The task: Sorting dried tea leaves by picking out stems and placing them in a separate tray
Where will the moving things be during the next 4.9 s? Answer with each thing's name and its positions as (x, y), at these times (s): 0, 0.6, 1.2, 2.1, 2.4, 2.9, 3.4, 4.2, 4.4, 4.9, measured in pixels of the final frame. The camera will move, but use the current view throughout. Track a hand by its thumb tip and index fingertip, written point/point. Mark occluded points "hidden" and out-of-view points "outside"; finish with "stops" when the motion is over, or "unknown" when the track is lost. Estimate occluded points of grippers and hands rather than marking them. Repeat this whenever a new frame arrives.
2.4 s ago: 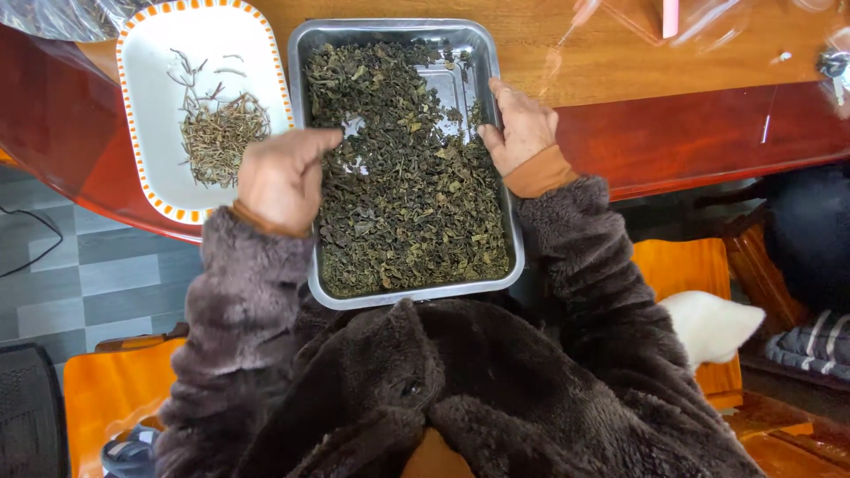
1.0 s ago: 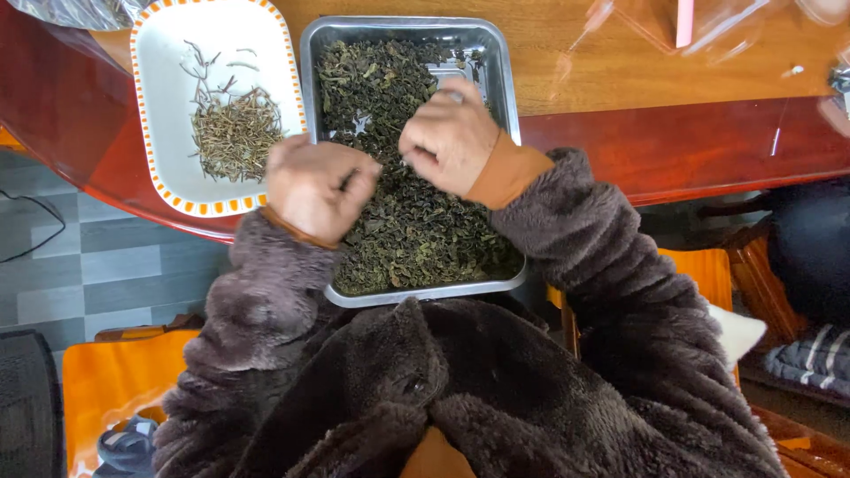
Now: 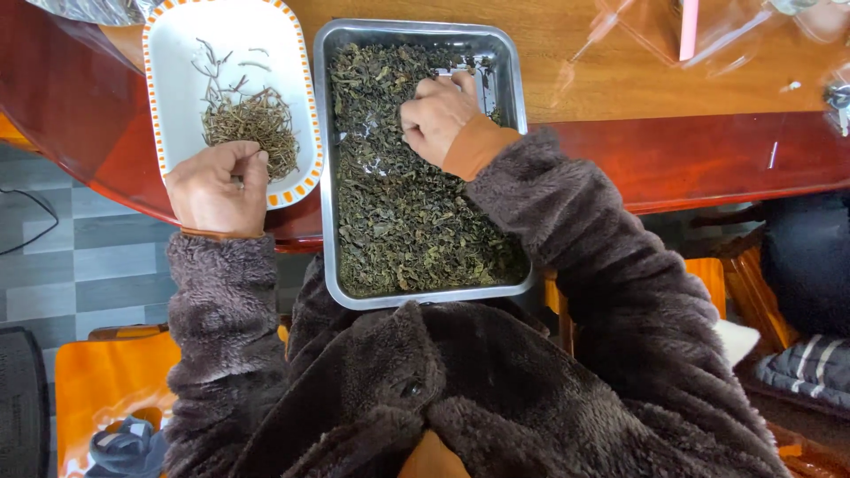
dried tea leaves: (414, 186) (414, 207) (410, 194) (418, 181) (415, 184) (412, 185) (419, 181) stops
left hand: (260, 152)/(255, 146) (387, 159)/(379, 159) (264, 137)/(260, 142) (272, 145)/(268, 144) (266, 150)/(267, 142) (267, 148)/(270, 140) (269, 150)/(271, 141) (267, 149)/(268, 139) (289, 146)/(283, 133) (402, 154)/(400, 152)
right hand: (402, 132)/(416, 141) (385, 145)/(400, 153) (384, 140)/(342, 129) (441, 117)/(436, 119) (422, 158)/(414, 160) (412, 124)/(390, 113) (449, 109)/(434, 120) (430, 116)/(435, 123) (431, 121)/(429, 123) (406, 142)/(405, 157)

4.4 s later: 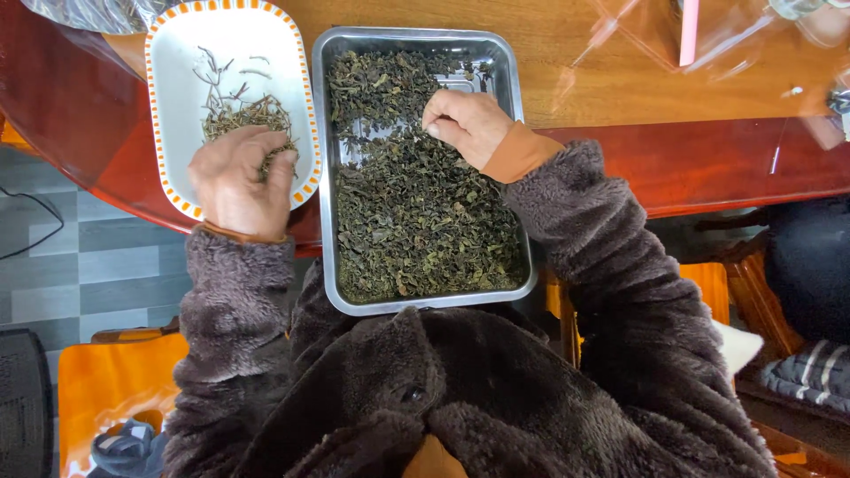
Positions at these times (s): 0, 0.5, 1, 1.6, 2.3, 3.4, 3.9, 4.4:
dried tea leaves: (417, 183) (417, 183) (417, 183) (416, 187) (416, 192) (412, 192) (414, 186) (408, 199)
thin tea stem: hidden (404, 160) (381, 162) hidden hidden hidden hidden hidden
left hand: (290, 151)/(285, 139) (402, 159)/(400, 158) (374, 163)/(371, 170) (362, 185)/(359, 190) (370, 182)/(365, 167) (329, 144)/(333, 163) (276, 152)/(281, 155) (280, 154)/(278, 150)
right hand: (431, 126)/(429, 129) (406, 147)/(405, 162) (429, 124)/(416, 135) (409, 137)/(410, 137) (416, 147)/(422, 153) (446, 145)/(393, 136) (466, 129)/(447, 149) (403, 181)/(386, 190)

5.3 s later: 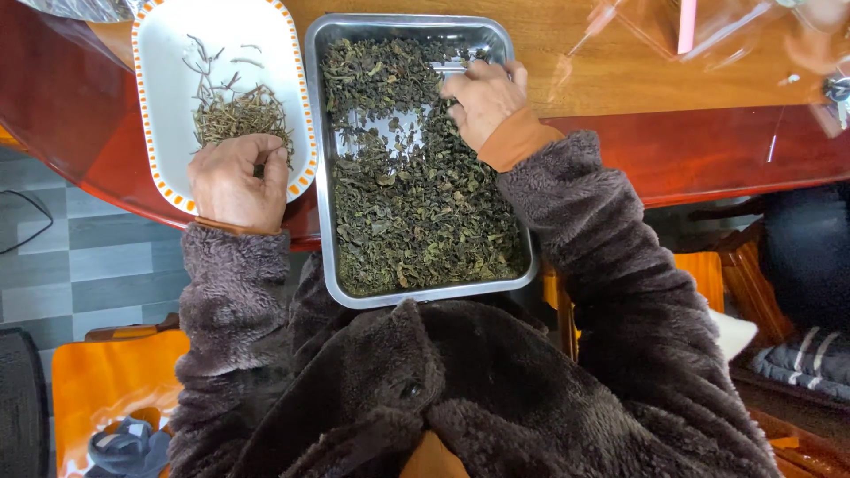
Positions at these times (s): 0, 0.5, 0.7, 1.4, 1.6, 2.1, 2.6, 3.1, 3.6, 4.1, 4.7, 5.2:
dried tea leaves: (414, 179) (413, 178) (417, 178) (412, 180) (413, 180) (412, 182) (410, 181) (416, 177) (412, 181) (412, 179) (422, 195) (422, 195)
left hand: (277, 151)/(279, 144) (279, 152)/(278, 146) (278, 153)/(279, 146) (279, 154)/(279, 147) (279, 154)/(279, 147) (280, 156)/(280, 148) (281, 158)/(282, 150) (281, 157)/(283, 149) (283, 159)/(285, 152) (282, 158)/(282, 153) (411, 178)/(424, 164) (399, 165)/(399, 163)
right hand: (454, 107)/(444, 97) (416, 128)/(423, 139) (452, 93)/(441, 94) (423, 125)/(414, 133) (419, 118)/(413, 123) (438, 126)/(430, 135) (428, 138)/(429, 135) (438, 98)/(438, 116) (432, 115)/(426, 132) (431, 136)/(430, 130) (414, 171)/(413, 183) (411, 159)/(414, 175)

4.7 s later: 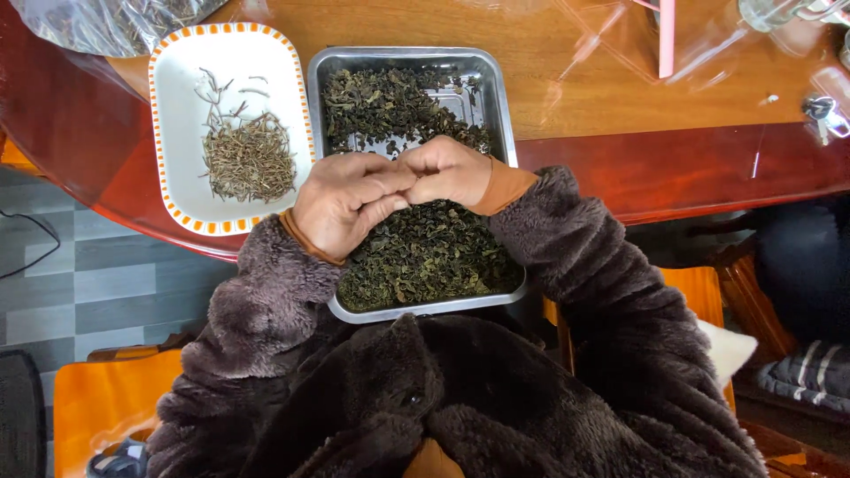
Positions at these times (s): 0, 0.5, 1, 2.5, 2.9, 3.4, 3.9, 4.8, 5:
dried tea leaves: (414, 215) (414, 215) (417, 190) (412, 196) (414, 195) stops
left hand: (407, 194)/(418, 180) (395, 182)/(396, 180) (274, 163)/(268, 157) (263, 176)/(265, 169) (325, 150)/(324, 146) (390, 132)/(401, 117) (407, 117)/(395, 112) (382, 96)/(388, 93) (399, 111)/(401, 109)
right hand: (410, 188)/(410, 199) (407, 177)/(410, 191) (465, 131)/(453, 118) (425, 156)/(418, 159) (477, 153)/(471, 150) (468, 160)/(463, 156) stops

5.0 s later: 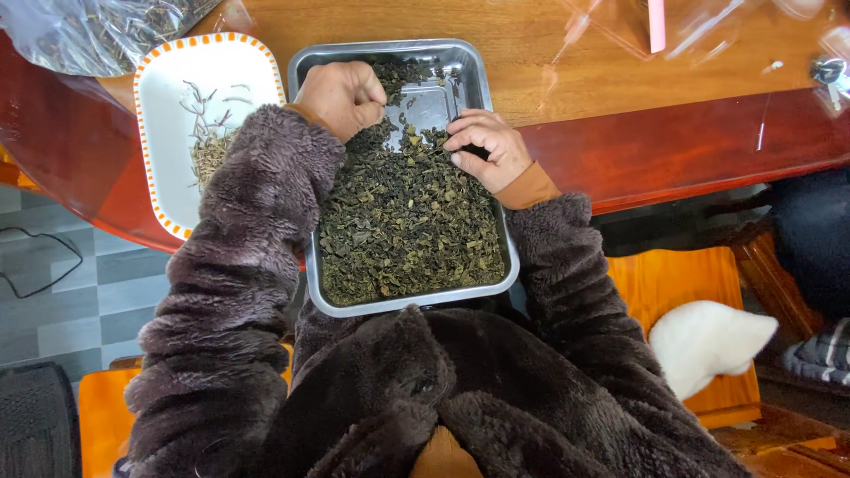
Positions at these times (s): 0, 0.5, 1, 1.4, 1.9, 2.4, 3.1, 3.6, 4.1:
left hand: (381, 107)/(381, 104) (385, 110)/(391, 99) (383, 112)/(383, 106) (388, 139)/(379, 119) (379, 74)/(381, 85) (356, 92)/(361, 95) (203, 116)/(209, 97) (374, 147)/(383, 146) (371, 159)/(393, 152)

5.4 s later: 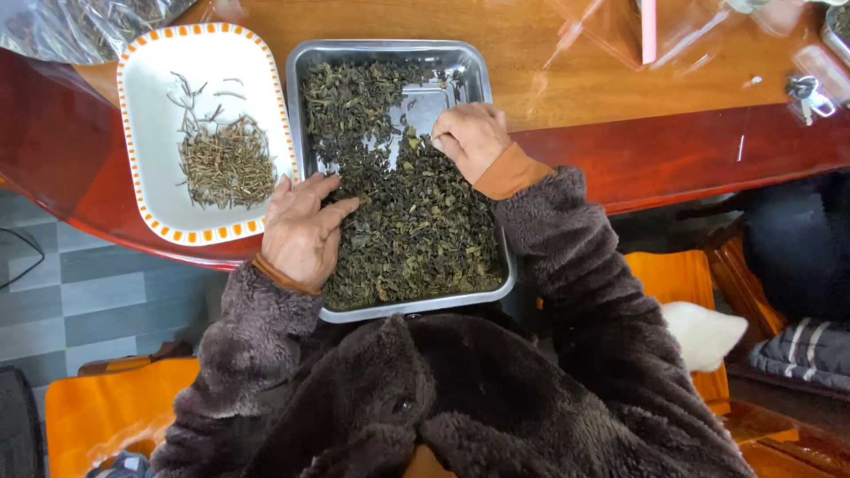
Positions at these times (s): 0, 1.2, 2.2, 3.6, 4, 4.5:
right hand: (439, 138)/(441, 140) (424, 114)/(416, 126) (411, 127)/(375, 114) (407, 122)/(394, 117) (406, 145)/(394, 156) (422, 149)/(417, 154)

